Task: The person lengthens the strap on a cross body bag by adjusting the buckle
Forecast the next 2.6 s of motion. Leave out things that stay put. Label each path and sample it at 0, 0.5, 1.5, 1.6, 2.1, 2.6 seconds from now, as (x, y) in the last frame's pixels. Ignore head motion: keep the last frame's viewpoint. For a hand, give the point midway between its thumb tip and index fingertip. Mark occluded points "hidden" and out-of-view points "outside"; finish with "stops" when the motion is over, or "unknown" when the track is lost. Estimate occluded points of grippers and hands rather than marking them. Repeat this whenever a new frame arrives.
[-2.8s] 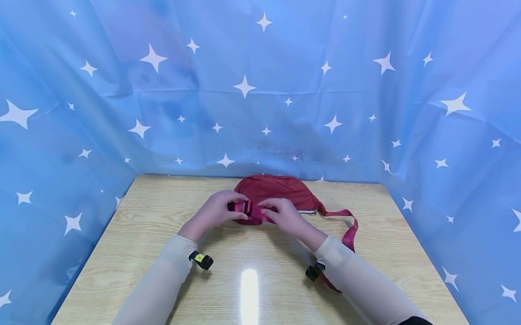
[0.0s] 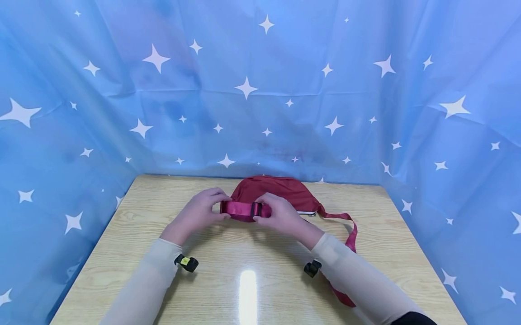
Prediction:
left hand: (236, 210) (228, 214) (225, 220) stops
right hand: (261, 213) (264, 218) (264, 232) stops

